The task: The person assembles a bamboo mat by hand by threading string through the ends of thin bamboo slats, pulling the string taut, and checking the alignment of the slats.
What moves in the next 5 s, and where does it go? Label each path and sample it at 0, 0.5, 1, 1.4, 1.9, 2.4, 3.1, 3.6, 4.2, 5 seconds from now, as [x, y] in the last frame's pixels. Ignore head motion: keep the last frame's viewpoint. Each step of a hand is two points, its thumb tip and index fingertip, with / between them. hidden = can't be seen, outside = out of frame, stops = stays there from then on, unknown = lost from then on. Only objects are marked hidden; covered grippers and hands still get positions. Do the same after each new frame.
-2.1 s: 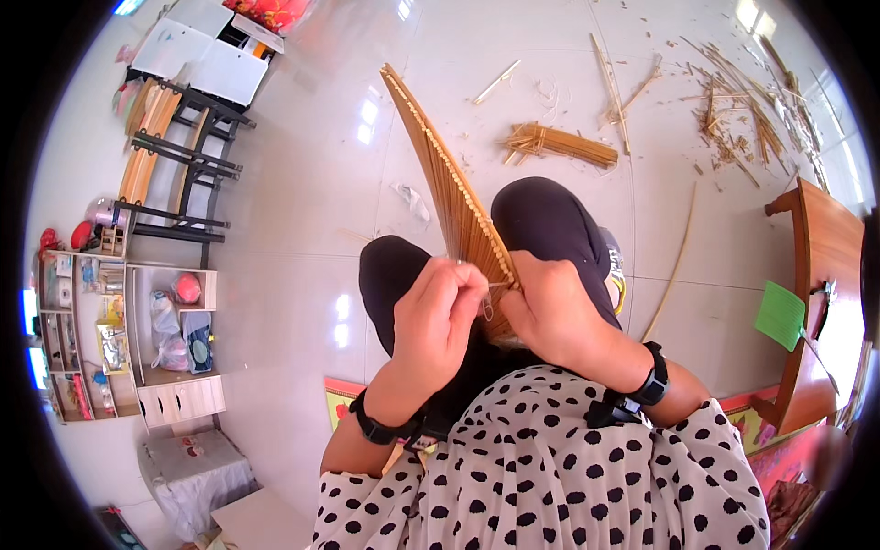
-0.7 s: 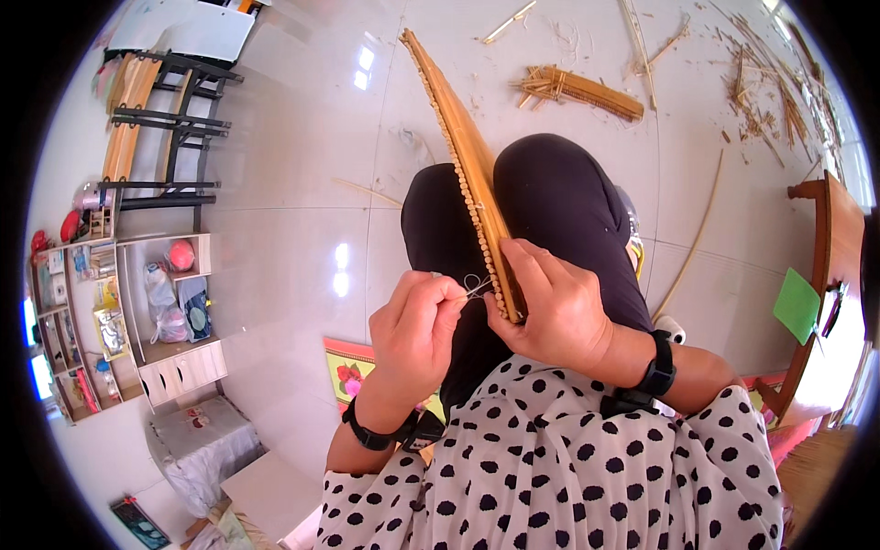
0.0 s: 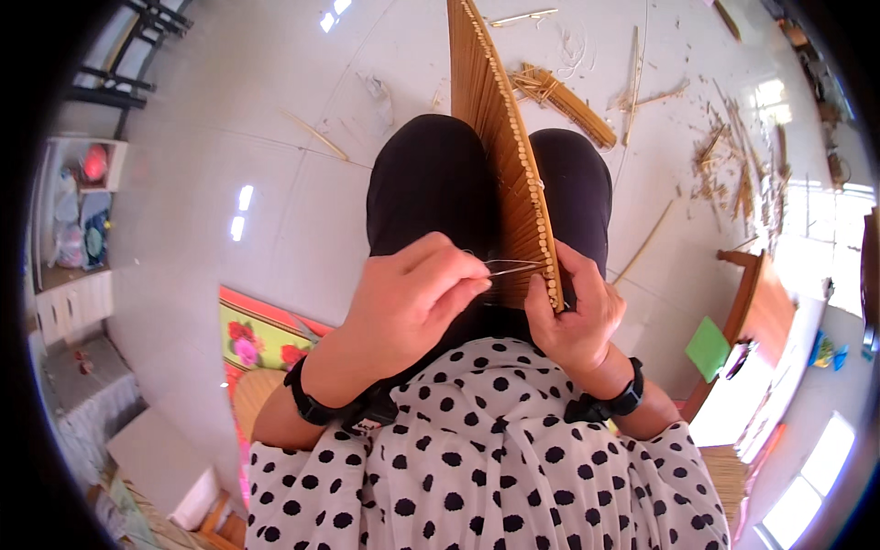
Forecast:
needle with white string: [509, 268] [531, 268] stops
left hand: [480, 282]/[476, 276] [499, 281]/[498, 273] stops
right hand: [535, 272]/[555, 238] [560, 274]/[570, 249] stops

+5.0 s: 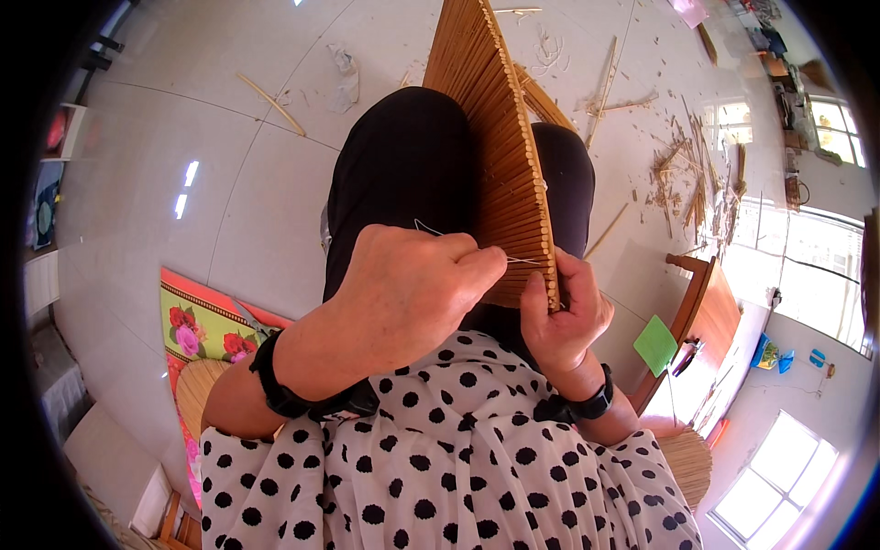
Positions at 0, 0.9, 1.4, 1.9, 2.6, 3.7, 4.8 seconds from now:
bamboo slat mat: [505, 139] [505, 138] [505, 138] [505, 139] [505, 138] [486, 129] [486, 129]
needle with white string: [518, 260] [525, 263] [517, 262] [521, 262] [525, 263] [453, 256] [444, 238]
left hand: [473, 276]/[483, 262] [477, 274]/[489, 259] [468, 281]/[482, 264] [473, 280]/[484, 261] [481, 279]/[495, 259] [429, 269]/[455, 254] [441, 272]/[464, 261]
right hand: [533, 273]/[550, 248] [535, 272]/[550, 248] [535, 274]/[549, 250] [535, 273]/[549, 249] [535, 272]/[551, 250] [473, 320]/[507, 276] [478, 322]/[504, 285]

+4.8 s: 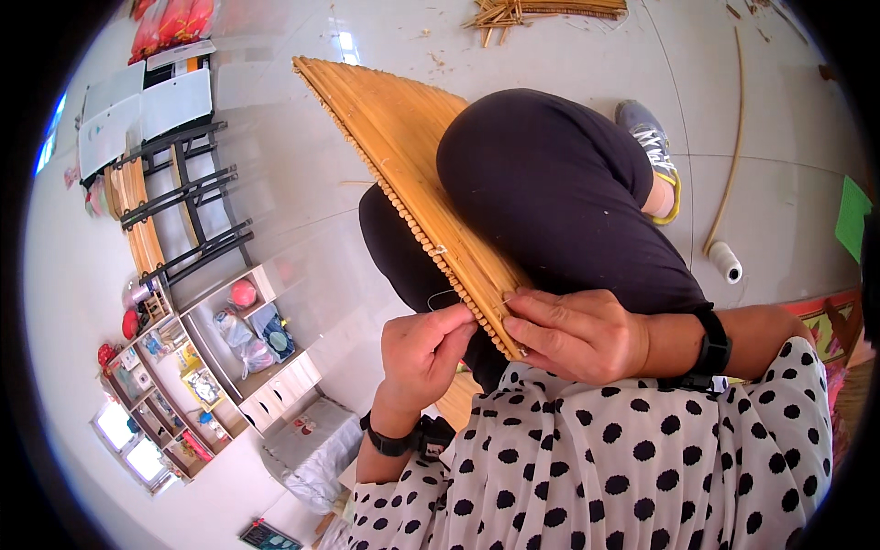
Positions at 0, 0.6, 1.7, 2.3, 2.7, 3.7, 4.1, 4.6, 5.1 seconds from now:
bamboo slat mat: [419, 186] [418, 183] [421, 180] [407, 199] [403, 208] [437, 193] [430, 193] stops
needle with white string: [451, 297] [450, 301] [455, 293] hidden hidden [479, 290] stops
left hand: [469, 319]/[476, 307] [460, 339]/[478, 313] [480, 319]/[481, 310] [436, 328]/[435, 326] [415, 334]/[419, 334] [497, 323]/[499, 314] [484, 330]/[498, 311] [481, 335]/[501, 314] [489, 337]/[502, 314]
right hand: [524, 346]/[515, 316] [530, 350]/[515, 317] [537, 346]/[517, 313] [502, 362]/[471, 334] [486, 368]/[450, 342] [527, 343]/[534, 314] stops

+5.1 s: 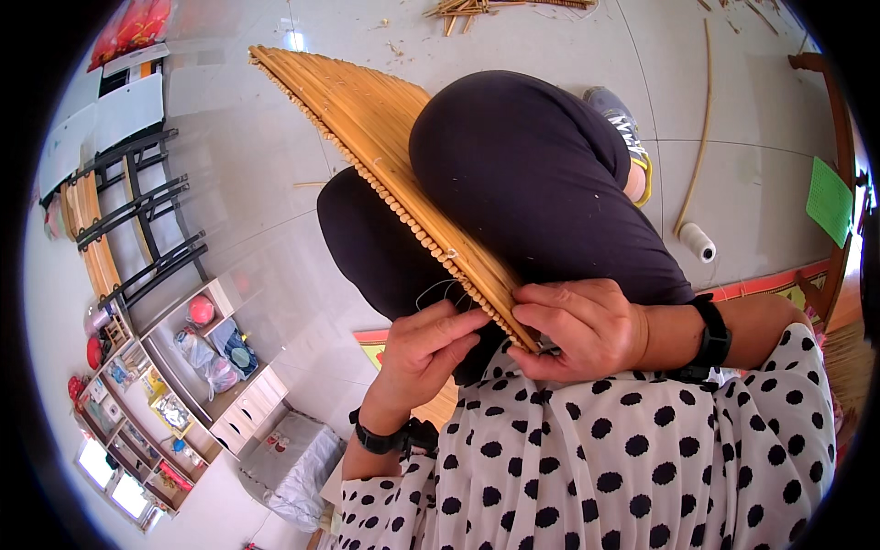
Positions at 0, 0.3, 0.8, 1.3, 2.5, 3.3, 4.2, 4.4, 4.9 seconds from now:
bamboo slat mat: [396, 179] [395, 179] [393, 180] [391, 181] [388, 185] [394, 184] [393, 188] [383, 199] [354, 232]
needle with white string: [454, 291] [454, 292] [446, 291] [453, 302] [440, 310] [443, 307] [459, 335] hidden hidden
left hand: [473, 338]/[487, 312] [474, 334]/[488, 310] [479, 322]/[476, 317] [460, 333]/[460, 326] [457, 343]/[469, 320] [461, 339]/[477, 314] [444, 303]/[421, 282] [431, 282]/[399, 257] [337, 343]/[316, 302]
right hand: [519, 340]/[527, 307] [520, 341]/[526, 308] [518, 342]/[520, 311] [515, 345]/[517, 312] [519, 358]/[510, 318] [521, 351]/[511, 316] [517, 354]/[499, 321] [520, 355]/[495, 330] [532, 332]/[514, 323]

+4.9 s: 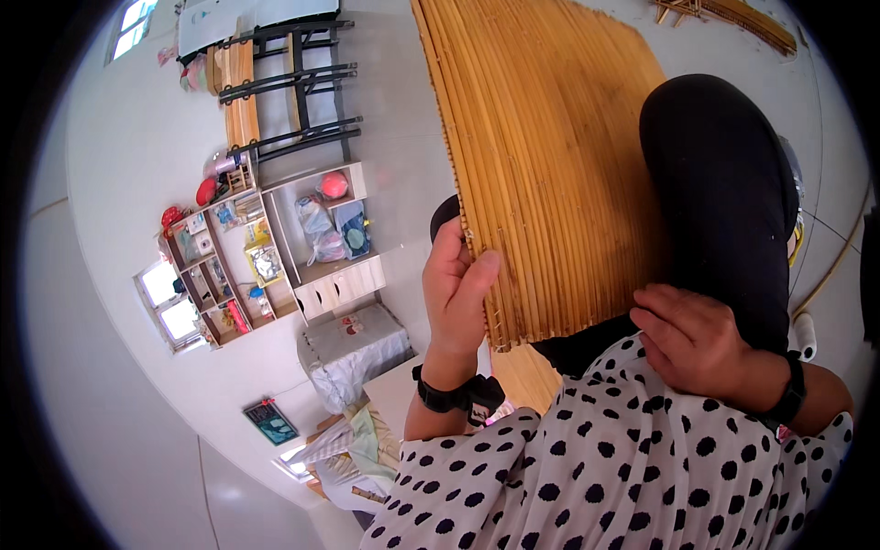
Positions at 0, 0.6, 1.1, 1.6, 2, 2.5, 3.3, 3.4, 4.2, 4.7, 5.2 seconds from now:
bamboo slat mat: [546, 165] [546, 184] [570, 164] [630, 139] [643, 126] stops
needle with white string: hidden hidden hidden [650, 278] [685, 267] [679, 271] [679, 281] stops
left hand: [490, 254]/[485, 211] [484, 285]/[475, 222] [564, 212]/[556, 203] [645, 244]/[648, 234] [682, 264]/[675, 257] [667, 270]/[653, 270] [663, 281]/[657, 282] stops
right hand: [654, 329]/[646, 312] [656, 332]/[649, 313] [645, 342]/[643, 298] [676, 300]/[692, 259] [699, 271]/[714, 265] [715, 270]/[726, 280] [724, 276]/[733, 282] stops

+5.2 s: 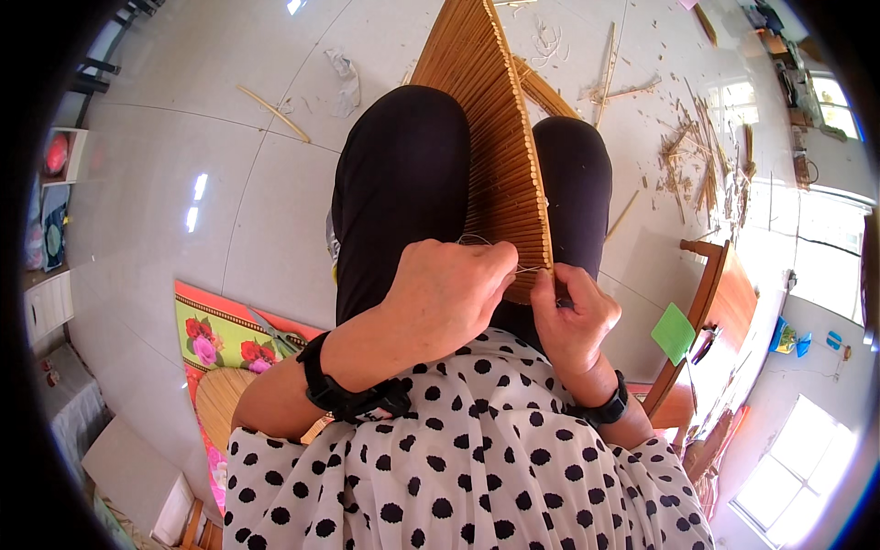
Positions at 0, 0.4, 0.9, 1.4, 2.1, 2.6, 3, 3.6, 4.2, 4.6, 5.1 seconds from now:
bamboo slat mat: [499, 142] [498, 141] [490, 141] [495, 132] [467, 146] [472, 143] [474, 141] [434, 153] [424, 154] [433, 155] [441, 155]
needle with white string: [525, 269] [525, 270] [491, 266] [474, 263] [414, 299] [428, 298] [408, 295] hidden hidden hidden [395, 312]
left hand: [499, 275]/[494, 274] [499, 274]/[493, 273] [477, 270]/[475, 269] [464, 271]/[463, 271] [399, 292]/[403, 288] [418, 283]/[423, 279] [396, 293]/[399, 286] [350, 297]/[349, 300] [353, 301]/[360, 296] [368, 302]/[381, 292] [380, 301]/[394, 290]
right hand: [543, 271]/[552, 272] [540, 273]/[549, 271] [510, 292]/[536, 273] [488, 303]/[519, 280] [463, 320]/[486, 295] [473, 317]/[491, 294] [470, 320]/[491, 284] [446, 347]/[438, 309] [441, 340]/[433, 308] [437, 355]/[443, 298] [441, 349]/[455, 289]

